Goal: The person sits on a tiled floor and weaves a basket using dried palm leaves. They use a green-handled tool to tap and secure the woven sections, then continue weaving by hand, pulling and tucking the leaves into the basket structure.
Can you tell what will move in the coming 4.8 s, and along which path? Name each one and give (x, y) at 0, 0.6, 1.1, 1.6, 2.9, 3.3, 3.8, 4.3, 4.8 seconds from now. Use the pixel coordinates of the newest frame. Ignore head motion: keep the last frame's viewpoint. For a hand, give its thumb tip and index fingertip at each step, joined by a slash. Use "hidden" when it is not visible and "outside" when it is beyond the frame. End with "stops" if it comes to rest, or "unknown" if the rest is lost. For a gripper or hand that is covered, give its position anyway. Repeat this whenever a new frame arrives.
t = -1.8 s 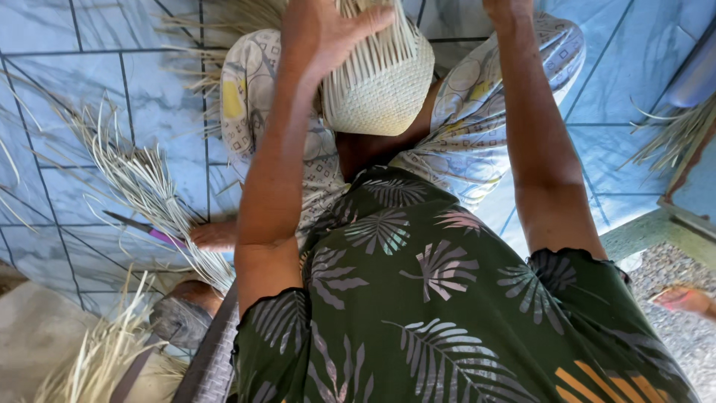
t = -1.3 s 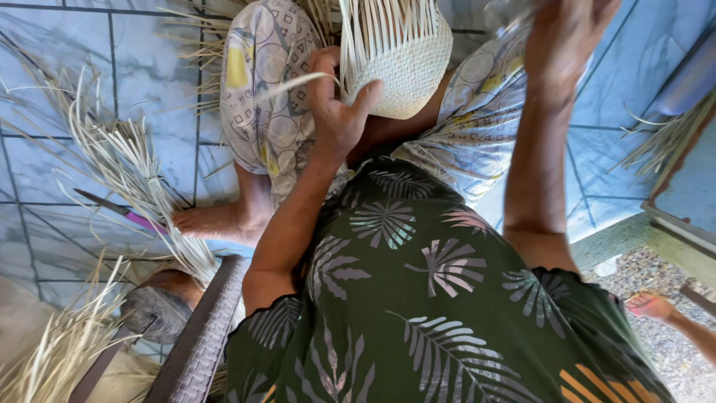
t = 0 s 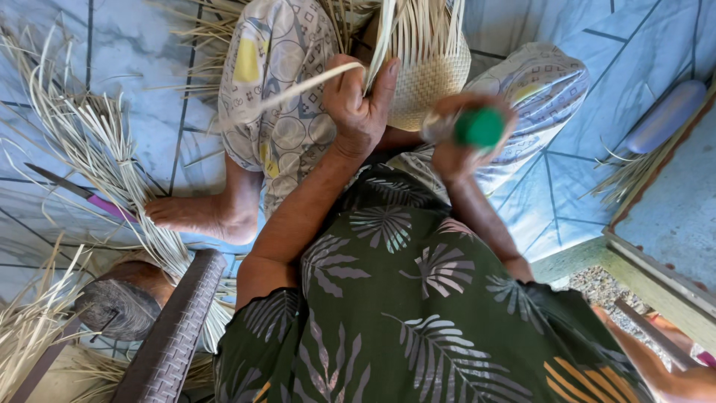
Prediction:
clear bottle with green cap: (461, 128) (445, 143) (451, 138) (455, 135) (514, 41) (503, 23) (510, 27) (515, 28) (520, 51)
left hand: (394, 62)/(365, 86) (392, 66)/(368, 84) (395, 64)/(369, 89) (395, 66)/(368, 84) (396, 65)/(367, 84) (396, 64)/(368, 82) (394, 65)/(366, 70) (396, 62)/(374, 74) (396, 63)/(372, 74)
right hand: (482, 135)/(479, 104) (443, 163)/(431, 124) (450, 162)/(452, 119) (457, 152)/(465, 109) (557, 31)/(533, 10) outside outside outside/(512, 12) (565, 34)/(518, 33)

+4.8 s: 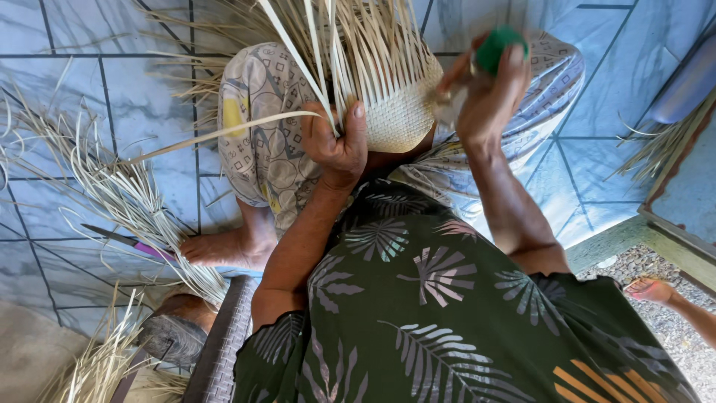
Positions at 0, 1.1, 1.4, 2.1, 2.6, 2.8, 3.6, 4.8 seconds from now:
woven palm-leaf basket: (392, 95) (393, 101) (390, 105) (391, 103) (392, 106) (393, 107) (391, 103) (386, 113)
clear bottle with green cap: (475, 72) (456, 119) (460, 75) (450, 131) (455, 135) (443, 63) (476, 88) hidden
left hand: (357, 105)/(338, 117) (353, 106)/(337, 134) (351, 101)/(338, 125) (349, 102)/(333, 121) (351, 106)/(335, 129) stops
right hand: (512, 54)/(474, 51) (475, 124)/(465, 91) (498, 59)/(475, 33) (467, 138)/(464, 102) (472, 142)/(461, 108) (502, 27)/(444, 29) (504, 78)/(478, 59) unknown

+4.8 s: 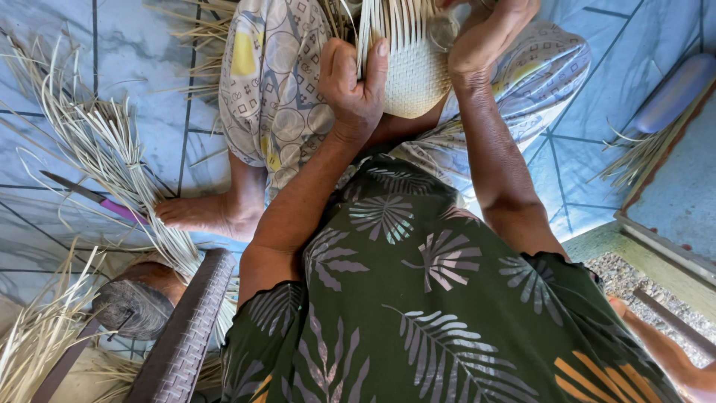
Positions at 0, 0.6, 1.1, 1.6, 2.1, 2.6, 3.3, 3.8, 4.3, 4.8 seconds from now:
woven palm-leaf basket: (412, 62) (410, 60) (412, 60) (412, 60) (404, 66) (397, 73) (413, 52) (416, 57) (412, 55) (404, 60)
clear bottle with green cap: hidden (473, 41) (470, 18) (469, 12) (458, 24) (442, 37) (439, 116) (459, 97) (456, 84) (457, 39)

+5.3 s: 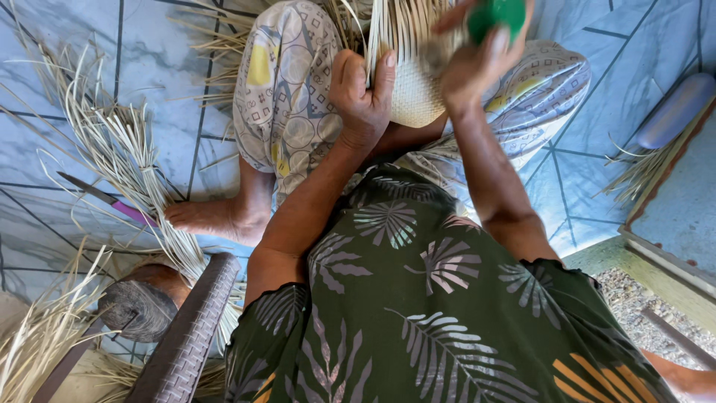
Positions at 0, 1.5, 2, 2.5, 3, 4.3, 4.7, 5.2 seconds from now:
woven palm-leaf basket: (412, 72) (419, 65) (420, 64) (422, 65) (415, 63) (429, 59) (422, 60) (425, 63)
clear bottle with green cap: (468, 34) (472, 29) (478, 28) (481, 27) (474, 41) (501, 72) (498, 57) (474, 95)
right hand: (502, 37)/(487, 1) (515, 21)/outside (531, 9)/(474, 15) (537, 8)/(478, 16) (502, 52)/(480, 21) (542, 49)/(511, 32) (526, 55)/(509, 21) (491, 93)/(478, 60)

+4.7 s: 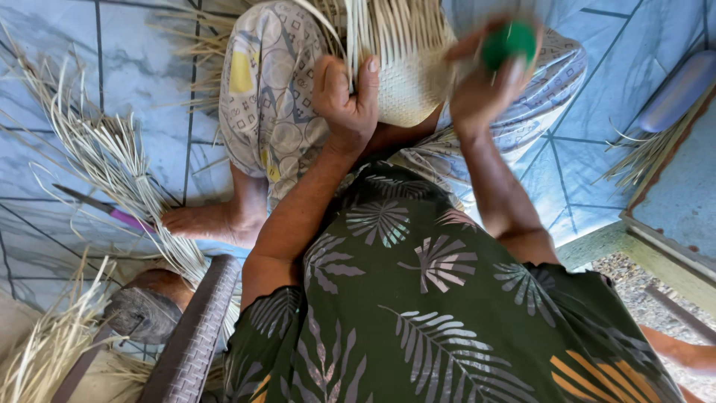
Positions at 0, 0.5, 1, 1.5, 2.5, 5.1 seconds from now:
woven palm-leaf basket: (405, 67) (408, 70) (402, 67) (408, 70) (402, 69) (398, 53)
clear bottle with green cap: (483, 60) (459, 102) (446, 95) (461, 30) (451, 112) (432, 92)
left hand: (368, 59)/(350, 87) (368, 58)/(349, 86) (368, 57)/(349, 87) (373, 75)/(355, 92) (384, 94)/(358, 56) (377, 125)/(346, 68)
right hand: (512, 59)/(494, 23) (476, 99)/(461, 66) (452, 109)/(454, 61) outside (452, 83)/(446, 87) (446, 101)/(439, 56)

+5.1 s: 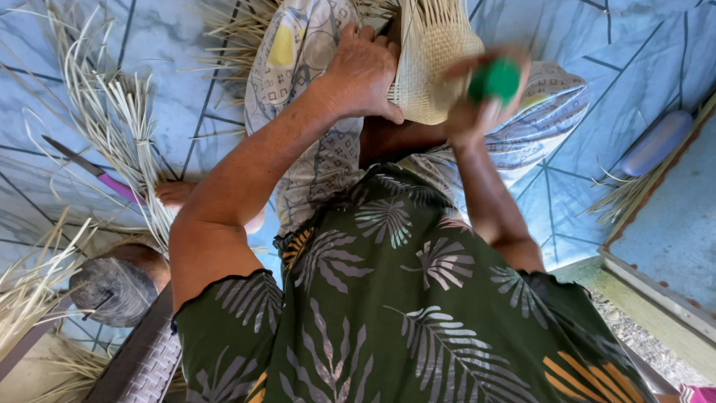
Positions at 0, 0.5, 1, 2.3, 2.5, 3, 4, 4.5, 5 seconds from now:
woven palm-leaf basket: (433, 62) (427, 66) (424, 68) (437, 48) (435, 45) (422, 59) (417, 68) (420, 68) (426, 67)
clear bottle with green cap: (481, 87) (486, 45) (471, 30) (415, 106) (422, 106) (453, 75) (450, 44) (459, 24) hidden
left hand: (402, 126)/(382, 68) (402, 124)/(383, 65) (404, 124)/(385, 63) (391, 125)/(389, 60) (390, 123)/(390, 55) (388, 123)/(388, 56) (387, 126)/(387, 60) stops
right hand: (494, 96)/(493, 55) (519, 47)/(509, 5) (497, 25)/outside (411, 140)/(408, 87) (418, 129)/(419, 72) (464, 97)/(499, 42) (486, 50)/(478, 42) (482, 38)/outside unknown

